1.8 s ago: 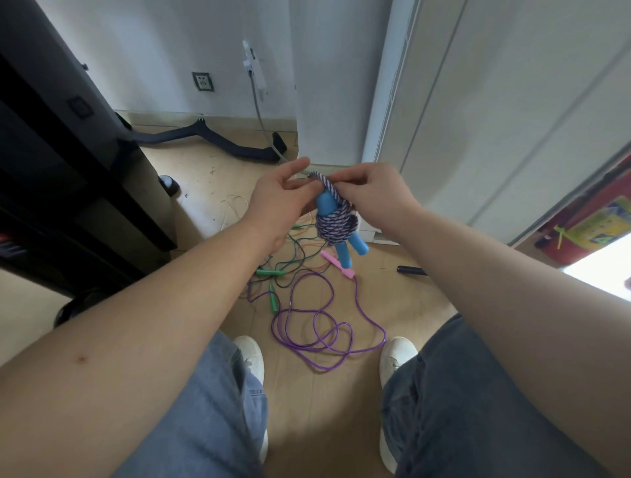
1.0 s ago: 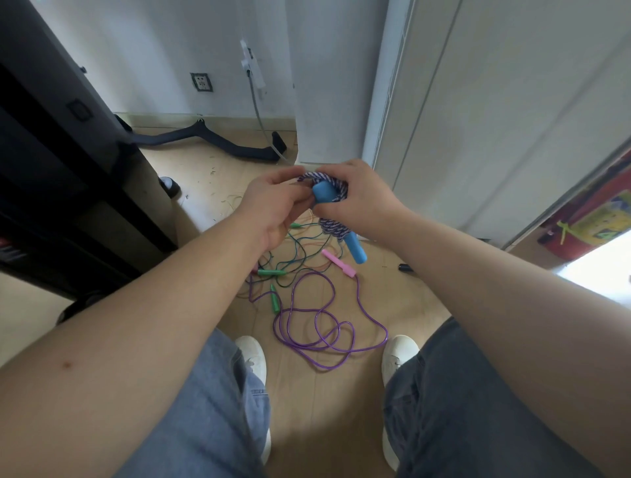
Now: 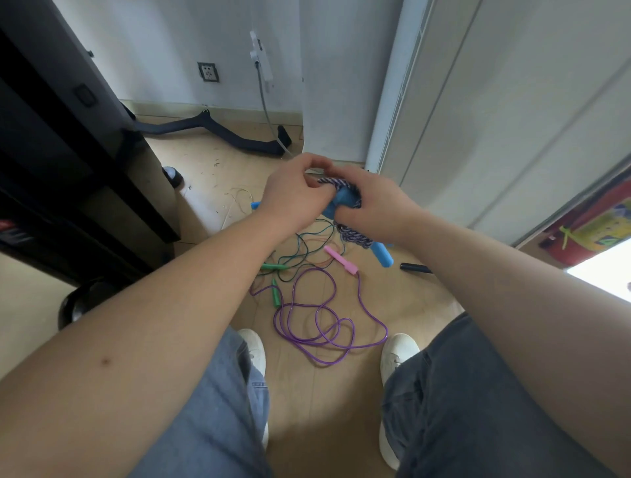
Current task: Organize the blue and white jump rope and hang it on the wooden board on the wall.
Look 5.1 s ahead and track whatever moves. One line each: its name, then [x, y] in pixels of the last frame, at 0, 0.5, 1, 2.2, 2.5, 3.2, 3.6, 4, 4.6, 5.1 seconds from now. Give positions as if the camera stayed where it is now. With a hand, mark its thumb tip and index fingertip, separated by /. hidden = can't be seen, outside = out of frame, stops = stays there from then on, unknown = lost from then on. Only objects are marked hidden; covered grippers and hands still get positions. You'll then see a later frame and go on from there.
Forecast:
blue and white jump rope: [349, 215] [338, 202] [336, 194] [330, 205] [336, 200] [329, 223] [312, 181] [310, 65] outside outside
left hand: [327, 185]/[334, 162] [321, 191]/[323, 189] [351, 202]/[345, 204] [307, 193]/[312, 190] [313, 191]/[320, 186] [323, 185]/[325, 185] [309, 148]/[309, 153] outside/[298, 16] outside unknown
right hand: [341, 211]/[320, 172] [340, 208]/[323, 175] [331, 212]/[320, 179] [330, 215]/[315, 180] [334, 209]/[329, 178] [330, 196]/[330, 198] [310, 146]/[312, 152] [301, 0]/[301, 11] outside outside

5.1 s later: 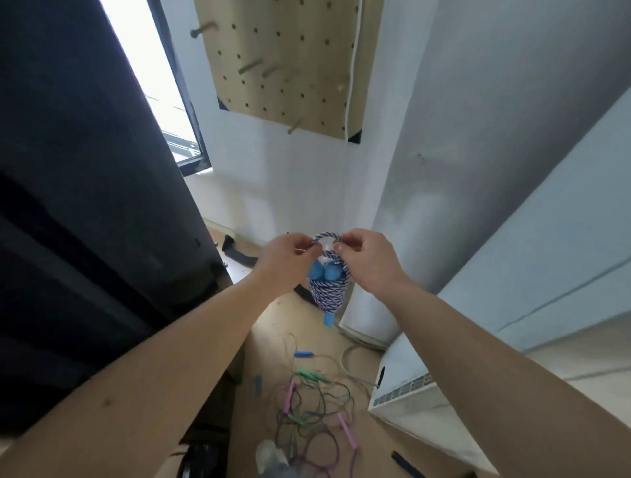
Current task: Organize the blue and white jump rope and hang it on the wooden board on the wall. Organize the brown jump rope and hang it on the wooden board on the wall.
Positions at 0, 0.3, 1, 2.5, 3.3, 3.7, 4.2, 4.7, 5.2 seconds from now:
blue and white jump rope: [328, 281] [315, 249] [317, 175] [338, 140] [338, 130] [338, 130] [338, 130] [338, 130] hidden
left hand: [319, 242]/[318, 248] [301, 202]/[300, 207] [308, 119]/[311, 120] [327, 89]/[335, 89] [316, 114]/[319, 104] [315, 157]/[319, 145] [344, 258]/[350, 245] [375, 403]/[377, 379] [333, 435]/[336, 423]
right hand: [335, 242]/[335, 240] [314, 205]/[315, 204] [320, 118]/[319, 121] [343, 90]/[338, 97] [342, 103]/[348, 101] [327, 150]/[340, 141] [366, 253]/[372, 240] [401, 409]/[399, 386] [357, 458]/[357, 443]

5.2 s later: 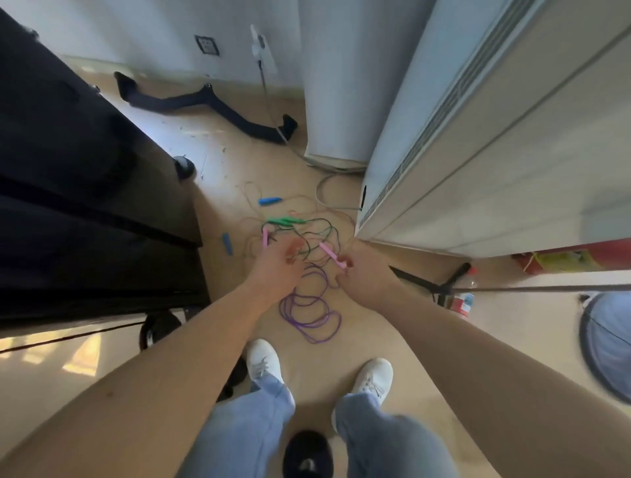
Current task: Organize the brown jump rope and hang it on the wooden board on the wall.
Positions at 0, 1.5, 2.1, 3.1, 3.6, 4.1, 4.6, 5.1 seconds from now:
brown jump rope with green handles: [291, 222] [307, 255] [320, 279] [340, 297] [330, 287] [335, 280] [337, 274] [363, 260]
dark green jump rope with green handles: [306, 235] [306, 235] [305, 299] [310, 376] [320, 371] [321, 381] stops
left hand: [297, 254]/[302, 241] [310, 274]/[312, 259] [318, 285]/[322, 284] [326, 338]/[329, 334] [329, 302]/[332, 307] [335, 261]/[337, 275] [327, 247]/[333, 254] [359, 297]/[359, 303]
right hand: [337, 272]/[336, 257] [328, 270]/[322, 269] [336, 291]/[325, 289] [343, 334]/[342, 331] [350, 304]/[348, 305] [340, 307]/[339, 277] [330, 298]/[327, 290] [375, 262]/[368, 272]

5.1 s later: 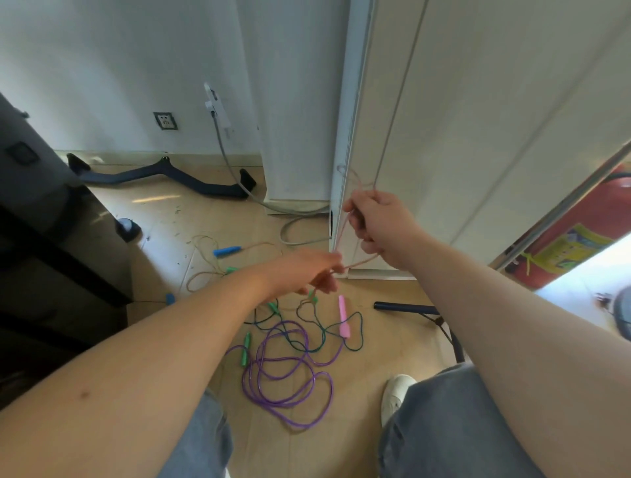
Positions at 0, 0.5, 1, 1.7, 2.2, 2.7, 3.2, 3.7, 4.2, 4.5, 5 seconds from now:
brown jump rope with green handles: [340, 246] [326, 271] [329, 266] [300, 276] [303, 272] [324, 256] [315, 259] [324, 269] [328, 274] [331, 262] [305, 276]
left hand: [342, 254]/[346, 274] [302, 280]/[307, 287] [301, 242]/[314, 255] [303, 234]/[317, 237] [301, 242]/[315, 244] [299, 243]/[307, 262] [301, 243]/[304, 268] [312, 257]/[314, 281] [314, 264]/[312, 280] [296, 266]/[294, 282] [300, 266]/[293, 279]
right hand: [353, 194]/[347, 210] [361, 213]/[353, 231] [357, 222]/[348, 237] [308, 251]/[321, 246] [326, 238]/[326, 217] [342, 218]/[337, 225] [317, 218]/[316, 223] [339, 214]/[339, 236] [328, 233]/[327, 239] [362, 189]/[363, 193] [318, 246]/[318, 264]

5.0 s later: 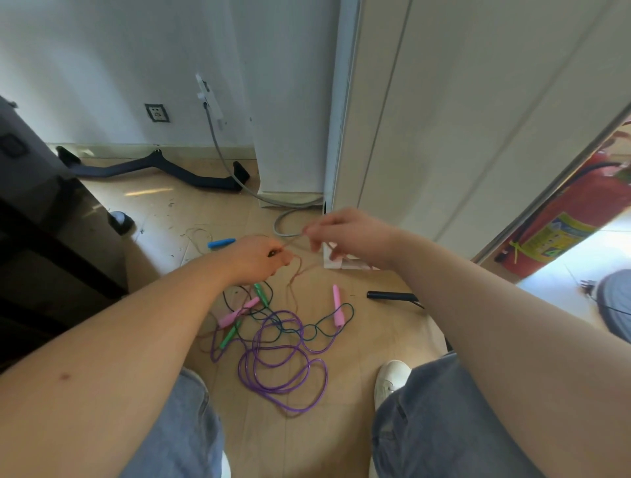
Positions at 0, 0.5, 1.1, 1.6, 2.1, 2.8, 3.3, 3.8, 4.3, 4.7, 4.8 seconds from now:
brown jump rope with green handles: [299, 261] [305, 261] [297, 260] [298, 256] [293, 249] [311, 254] [299, 244] [301, 259] [299, 239] [299, 253] [300, 253]
left hand: [294, 252]/[287, 265] [290, 251]/[285, 263] [291, 249]/[286, 258] [279, 238]/[271, 253] [294, 239]/[282, 253] [305, 246]/[294, 256] [283, 243]/[269, 258] [305, 253]/[288, 264] [283, 251]/[271, 265] [302, 237]/[284, 251] [304, 240]/[288, 253]
right hand: [310, 231]/[311, 248] [314, 273]/[325, 264] [294, 246]/[310, 255] [322, 212]/[327, 230] [335, 221]/[343, 241] [304, 231]/[307, 233] [346, 196]/[342, 196] [293, 249]/[302, 252] [389, 180]/[383, 180] [313, 272]/[314, 238] [302, 267]/[301, 236]

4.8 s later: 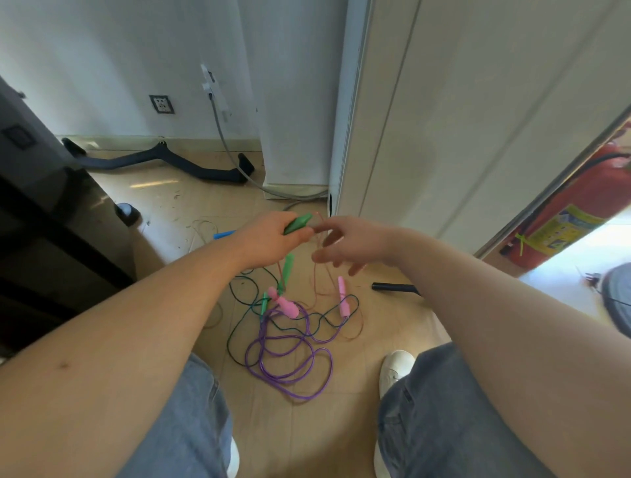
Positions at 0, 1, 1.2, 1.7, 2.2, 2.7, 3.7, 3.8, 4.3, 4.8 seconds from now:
brown jump rope with green handles: [310, 241] [305, 251] [310, 255] [295, 235] [283, 246] [285, 240] [291, 257] [296, 258] [306, 240] [310, 224]
left hand: [313, 228]/[298, 242] [306, 257]/[290, 264] [305, 254]/[291, 259] [300, 228]/[292, 242] [305, 210]/[306, 228] [297, 204]/[298, 222] [288, 180]/[294, 194] [282, 181]/[295, 198] [302, 207]/[307, 221] [285, 200]/[303, 214]
right hand: [312, 255]/[310, 225] [311, 241]/[323, 234] [320, 265]/[323, 252] [332, 207]/[338, 209] [307, 270]/[318, 270] [308, 288]/[323, 270] [286, 287]/[294, 282] [293, 277]/[299, 276] [313, 229]/[312, 237] [314, 219]/[307, 219]

